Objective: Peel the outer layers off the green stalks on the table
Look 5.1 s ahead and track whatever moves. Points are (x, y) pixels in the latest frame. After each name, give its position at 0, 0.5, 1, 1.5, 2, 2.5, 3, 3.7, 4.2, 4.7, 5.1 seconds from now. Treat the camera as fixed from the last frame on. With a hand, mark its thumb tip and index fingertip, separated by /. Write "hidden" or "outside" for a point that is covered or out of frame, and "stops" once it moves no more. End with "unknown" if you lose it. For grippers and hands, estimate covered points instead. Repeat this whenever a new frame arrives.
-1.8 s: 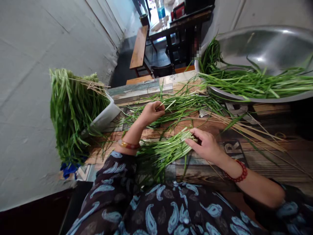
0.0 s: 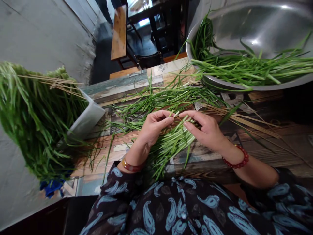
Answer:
green chive stalk: (169, 118) (170, 117) (170, 117) (170, 117) (171, 118) (172, 119) (175, 123) hidden hidden hidden hidden
left hand: (177, 119)/(175, 119) (177, 118)/(174, 119) (177, 117)/(173, 118) (178, 118)/(173, 119) (179, 119)/(173, 119) (178, 120)/(174, 123) (181, 125)/(177, 128) (176, 117)/(175, 120) stops

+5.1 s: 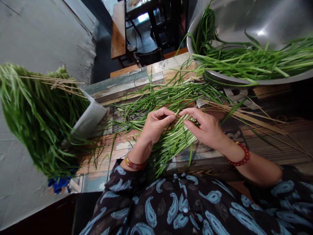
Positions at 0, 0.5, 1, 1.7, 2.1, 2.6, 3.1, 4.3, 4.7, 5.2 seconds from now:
skewered bunch of green chives: (174, 141) (174, 142) (172, 145) (141, 170) (124, 204) (98, 226) (83, 220) (90, 220) (85, 225) (105, 210)
left hand: (178, 117)/(176, 119) (180, 119)/(178, 123) (182, 122)/(179, 125) (125, 147)/(132, 143) (71, 221)/(112, 179) unknown
right hand: (186, 121)/(180, 117) (186, 121)/(181, 113) (183, 124)/(182, 110) (168, 136)/(174, 139) (149, 161)/(168, 166) (114, 196)/(142, 194) (87, 203)/(97, 178) (77, 190)/(98, 179) (72, 198)/(99, 181) (98, 181)/(117, 169)

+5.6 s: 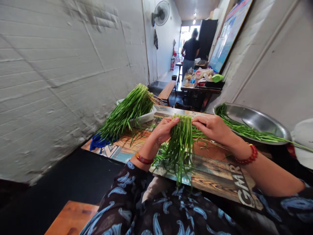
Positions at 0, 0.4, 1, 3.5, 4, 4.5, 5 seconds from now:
skewered bunch of green chives: (181, 139) (176, 131) (183, 99) hidden hidden hidden hidden
left hand: (180, 119)/(183, 124) (178, 133)/(177, 131) (152, 127)/(149, 119) unknown
right hand: (193, 124)/(192, 127) (198, 110)/(195, 114) (210, 89)/(207, 92) (220, 159)/(213, 155) (223, 143)/(221, 144) (194, 134)/(192, 120) (213, 121)/(208, 115)

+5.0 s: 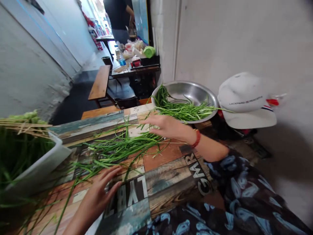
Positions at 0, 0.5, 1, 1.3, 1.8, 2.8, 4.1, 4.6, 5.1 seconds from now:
handful of long green chives: (187, 112) (183, 112) (184, 95) (148, 86) (118, 144) (118, 144) hidden hidden hidden
handful of curled dark green chives: (161, 97) (161, 97) (161, 97) (161, 97) (161, 97) (166, 113) (147, 139) hidden hidden
left hand: (122, 182)/(122, 170) (129, 161)/(127, 152) (120, 172)/(120, 161) (125, 175)/(125, 163) (126, 178)/(127, 167) (122, 181)/(124, 169) (119, 183)/(125, 171) (121, 179)/(124, 167) (141, 153)/(141, 134)
right hand: (150, 131)/(142, 125) (187, 120)/(181, 106) (194, 94)/(191, 90) (168, 95)/(164, 88) (135, 141)/(130, 131) (175, 119)/(174, 118) unknown

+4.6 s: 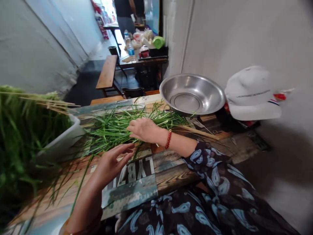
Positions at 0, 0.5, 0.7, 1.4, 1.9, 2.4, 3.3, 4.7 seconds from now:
bundle of bamboo skewers: (200, 133) (200, 133) (200, 133) (200, 133) (200, 133) (200, 133) (195, 128) (198, 131)
left hand: (133, 154)/(134, 146) (147, 137)/(149, 120) (147, 138)/(149, 121) (142, 136)/(143, 123) (141, 137)/(143, 124) (144, 125)/(141, 116) (150, 149)/(153, 143) (133, 154)/(137, 153)
right hand: (130, 132)/(132, 130) (194, 116)/(189, 112) (174, 120)/(168, 118) (201, 108)/(197, 114) (193, 114)/(192, 114) (205, 125)/(206, 126) (202, 130)/(200, 129) (206, 127)/(205, 125)

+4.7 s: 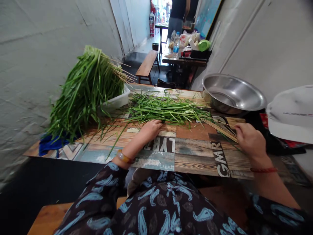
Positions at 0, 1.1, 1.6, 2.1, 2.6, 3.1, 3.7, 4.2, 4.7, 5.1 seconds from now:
bundle of bamboo skewers: (224, 131) (230, 134) stops
thin bamboo skewer: hidden (206, 133) (207, 138) (202, 136) (201, 137) (200, 140) (200, 143) (200, 143) (201, 145) (201, 146)
left hand: (160, 128)/(162, 129) (174, 113)/(173, 115) (181, 114)/(179, 116) (183, 120)/(184, 121) (185, 118)/(182, 122) (186, 117)/(183, 120) (185, 118)/(185, 121) (183, 118)/(184, 120) (182, 119)/(180, 122) (182, 118)/(181, 120)
right hand: (237, 128)/(235, 127) (201, 113)/(199, 111) (199, 117)/(194, 113) (193, 116)/(190, 117) (197, 115)/(191, 113) (189, 125)/(183, 119) (187, 124)/(182, 120) (187, 124)/(181, 120) stops

